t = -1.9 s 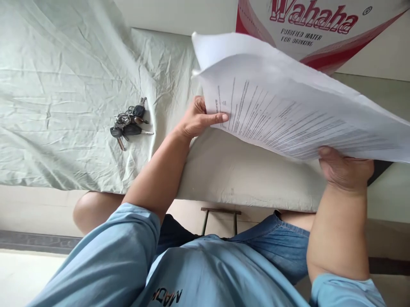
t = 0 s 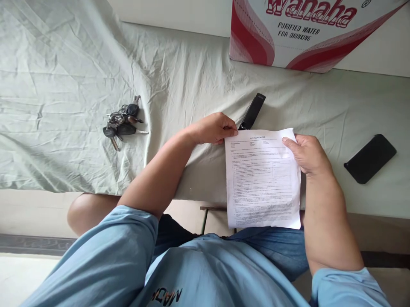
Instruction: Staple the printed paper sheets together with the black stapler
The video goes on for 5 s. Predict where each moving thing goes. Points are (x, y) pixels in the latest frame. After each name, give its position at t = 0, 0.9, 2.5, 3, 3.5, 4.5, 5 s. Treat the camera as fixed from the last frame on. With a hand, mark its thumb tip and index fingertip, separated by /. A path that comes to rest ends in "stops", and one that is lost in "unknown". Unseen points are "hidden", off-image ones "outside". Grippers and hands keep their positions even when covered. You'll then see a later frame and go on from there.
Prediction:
stack of printed paper sheets: (263, 178) (273, 178) (266, 149) (271, 151) (272, 151) (272, 149) (276, 146)
left hand: (234, 137)/(232, 142) (241, 124)/(253, 117) (237, 103)/(229, 119) unknown
right hand: (276, 138)/(282, 145) (291, 138)/(295, 143) (295, 133)/(303, 124) (305, 128)/(309, 123) (311, 123)/(313, 125) (313, 120)/(317, 127) (331, 125)/(335, 127)

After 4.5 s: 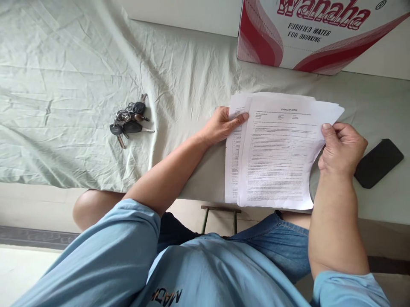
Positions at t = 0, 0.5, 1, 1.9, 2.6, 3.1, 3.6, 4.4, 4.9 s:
stack of printed paper sheets: (277, 151) (281, 148) (277, 150) (264, 87) (318, 80) (298, 114) (300, 95) (269, 174) (272, 183)
right hand: (321, 123)/(324, 129) (338, 128)/(342, 130) (323, 123)/(327, 130) (301, 128)/(307, 120) (357, 158)/(378, 106) (316, 148)/(336, 123) (306, 147)/(327, 120) (314, 142)/(302, 129) (287, 144)/(289, 147)

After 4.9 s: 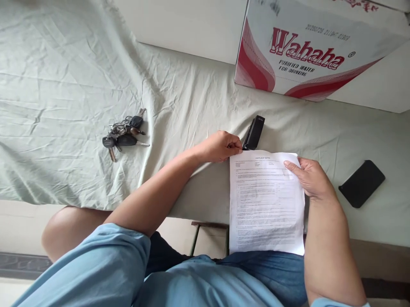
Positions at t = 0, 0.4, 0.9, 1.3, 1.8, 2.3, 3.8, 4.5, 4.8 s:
stack of printed paper sheets: (266, 202) (268, 202) (269, 200) (271, 203) (268, 224) (270, 195) (273, 183) (268, 169) (269, 120)
left hand: (237, 153)/(237, 156) (237, 146)/(239, 146) (237, 143)/(249, 129) (237, 142)/(256, 143) (238, 145)/(256, 136) (253, 151)/(234, 154) (249, 138)/(236, 146) (242, 127)/(230, 136) (216, 97)/(219, 105)
right hand: (280, 163)/(282, 165) (283, 163)/(287, 164) (286, 161)/(289, 162) (287, 160)/(289, 161) (282, 182)/(282, 180) (295, 156)/(296, 156) (320, 150)/(327, 154) (307, 155)/(309, 147) (324, 161)/(307, 155)

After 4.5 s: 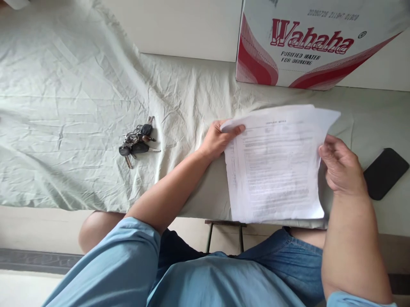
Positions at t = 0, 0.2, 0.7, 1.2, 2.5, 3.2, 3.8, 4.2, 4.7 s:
stack of printed paper sheets: (277, 165) (275, 115) (312, 91) (304, 123) (282, 153) (274, 201) (283, 195) (284, 191) (277, 208)
left hand: (247, 125)/(236, 134) (219, 98)/(222, 105) (228, 127)/(228, 124) (234, 139)/(229, 127) (237, 134)/(225, 139) (243, 163)/(244, 158) (238, 141)/(254, 132) (239, 145)/(259, 146) (249, 140)/(256, 136)
right hand: (318, 147)/(320, 139) (337, 153)/(318, 147) (335, 170)/(366, 137) (314, 166)/(337, 140) (386, 149)/(335, 143) (285, 163)/(287, 164) (297, 157)/(305, 159) (299, 154)/(305, 156) (294, 171)/(293, 170)

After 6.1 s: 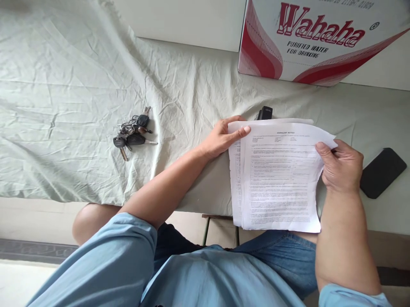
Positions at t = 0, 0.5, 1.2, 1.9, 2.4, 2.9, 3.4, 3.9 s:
stack of printed paper sheets: (279, 176) (280, 172) (277, 173) (268, 113) (312, 111) (303, 118) (303, 139) (303, 142)
left hand: (254, 127)/(241, 135) (255, 130)/(232, 137) (258, 138)/(242, 136) (217, 94)/(215, 97) (229, 123)/(232, 118) (229, 125)/(222, 119) (238, 130)/(234, 122) (238, 139)/(232, 133)
right hand: (312, 143)/(317, 143) (326, 140)/(331, 141) (319, 139)/(323, 140) (314, 149)/(304, 142) (346, 173)/(378, 137) (319, 164)/(340, 136) (315, 159)/(327, 139) (322, 163)/(335, 139)

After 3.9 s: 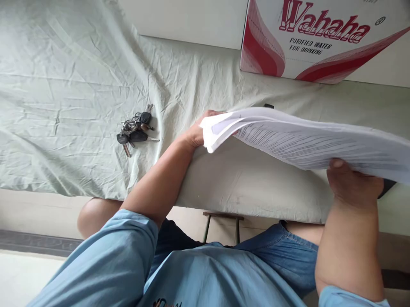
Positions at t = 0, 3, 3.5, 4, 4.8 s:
stack of printed paper sheets: (304, 139) hidden (278, 199) (279, 183) (284, 171)
black stapler: hidden (265, 123) (265, 124) (270, 110) (270, 110)
left hand: (238, 136)/(233, 130) (249, 138)/(262, 137) (248, 138)/(265, 132) (264, 143)/(235, 143) (244, 113)/(234, 132)

